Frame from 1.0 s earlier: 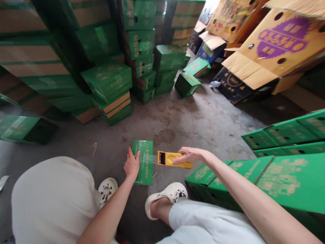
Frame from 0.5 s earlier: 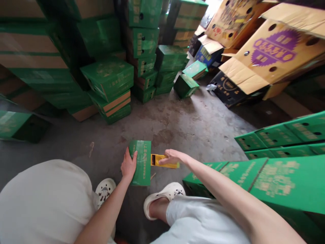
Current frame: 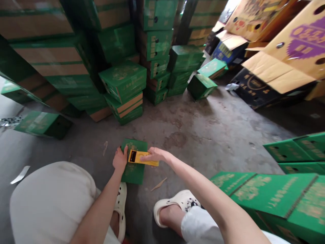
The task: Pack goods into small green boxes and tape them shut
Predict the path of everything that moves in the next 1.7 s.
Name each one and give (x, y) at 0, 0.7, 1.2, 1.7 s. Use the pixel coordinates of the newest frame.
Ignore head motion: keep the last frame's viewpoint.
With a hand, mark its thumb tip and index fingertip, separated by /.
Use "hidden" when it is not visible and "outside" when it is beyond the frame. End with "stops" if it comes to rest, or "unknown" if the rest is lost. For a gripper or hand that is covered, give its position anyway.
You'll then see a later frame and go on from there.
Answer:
yellow tape dispenser: (143, 158) (159, 160) (118, 152) (114, 149)
small green cardboard box: (134, 162) (134, 161) (112, 157) (113, 156)
left hand: (126, 146)/(120, 148) (120, 146)/(121, 152) (109, 127)/(106, 130) (111, 158)/(107, 145)
right hand: (140, 161)/(143, 162) (156, 162)/(165, 164) (111, 153)/(120, 154) (110, 151)/(119, 152)

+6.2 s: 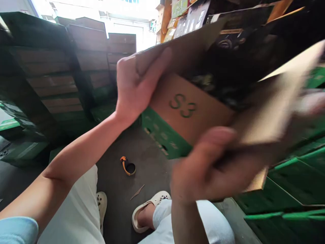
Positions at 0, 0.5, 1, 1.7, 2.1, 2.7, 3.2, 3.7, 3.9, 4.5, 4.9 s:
small green cardboard box: (203, 108) (109, 144) (117, 160) (123, 164) stops
left hand: (163, 55)/(164, 78) (108, 129)/(108, 129) (113, 135)/(115, 136) (122, 152)/(123, 153) (118, 168)/(118, 166) (118, 169)/(118, 171) (119, 165)/(124, 162) (115, 159)/(114, 163) (114, 168)/(113, 167) (118, 165)/(119, 165) (117, 168)/(118, 170)
right hand: (192, 136)/(236, 100) (134, 154)/(134, 154) (141, 163)/(141, 165) (133, 150)/(131, 152) (128, 163)/(128, 161) (124, 165)/(126, 159) (127, 162)/(127, 160) (127, 165)/(129, 159) (128, 164)/(131, 157) (132, 160)/(134, 160) (122, 159)/(124, 154)

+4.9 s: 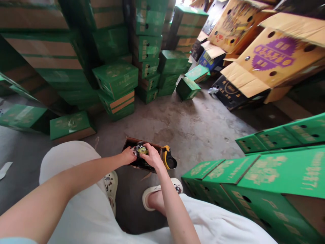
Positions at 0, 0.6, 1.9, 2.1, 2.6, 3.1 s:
plastic-wrapped green fruit: (142, 150) (140, 157) hidden hidden hidden hidden
left hand: (134, 159)/(134, 161) (141, 160)/(141, 155) (141, 168)/(144, 170) (139, 166)/(144, 168) (132, 160)/(140, 151) (134, 149)/(134, 150)
right hand: (142, 153)/(144, 146) (152, 157)/(149, 155) (150, 162)/(148, 162) (153, 161)/(151, 160) unknown

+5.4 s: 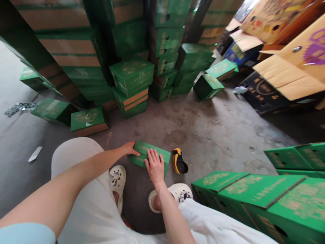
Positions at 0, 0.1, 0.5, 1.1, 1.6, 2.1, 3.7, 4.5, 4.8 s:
yellow tape dispenser: (179, 161) (179, 161) (179, 161) (179, 161) (179, 161) (179, 161) (149, 143) (147, 144) (153, 148)
small green cardboard box: (149, 157) (150, 156) (150, 157) (155, 155) (157, 151) (156, 149) (147, 148) stops
right hand: (147, 155)/(149, 148) (147, 158)/(148, 149) (142, 168)/(148, 150) (161, 155)/(161, 143) (161, 146)/(165, 141) (164, 143)/(164, 138) (148, 141)/(154, 146) (147, 143)/(154, 147) (151, 147)/(161, 151)

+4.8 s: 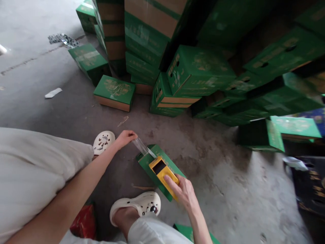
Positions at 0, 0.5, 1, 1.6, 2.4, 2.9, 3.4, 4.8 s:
yellow tape dispenser: (165, 176) (161, 173) (162, 174) (174, 191) (195, 224) outside (178, 195) (180, 190)
small green cardboard box: (159, 171) (159, 171) (166, 176) (169, 181) (165, 178) (161, 174) (160, 175) (171, 172)
left hand: (137, 136)/(136, 138) (146, 148)/(146, 147) (156, 153)/(153, 147) (160, 175)/(169, 165) (165, 200)/(176, 181) (162, 199)/(176, 181) (162, 201)/(177, 184) (185, 167)/(183, 165)
right hand: (165, 176)/(173, 187) (163, 173)/(171, 184) (166, 176)/(173, 189) (178, 193)/(185, 204) (200, 223)/(205, 238) (217, 243)/outside (178, 191)/(182, 197) (189, 200)/(182, 203)

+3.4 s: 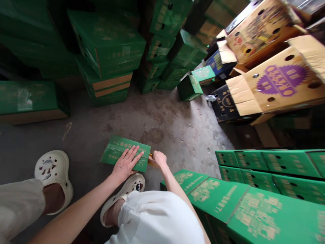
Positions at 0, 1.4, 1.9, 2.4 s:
yellow tape dispenser: (152, 158) (147, 155) (147, 162) (147, 169)
small green cardboard box: (126, 154) (135, 146) stops
left hand: (138, 171)/(143, 152) (141, 135)/(140, 135) (133, 125)/(133, 124) (128, 130)/(129, 123)
right hand: (149, 156)/(154, 158) (150, 157)/(149, 163) unknown

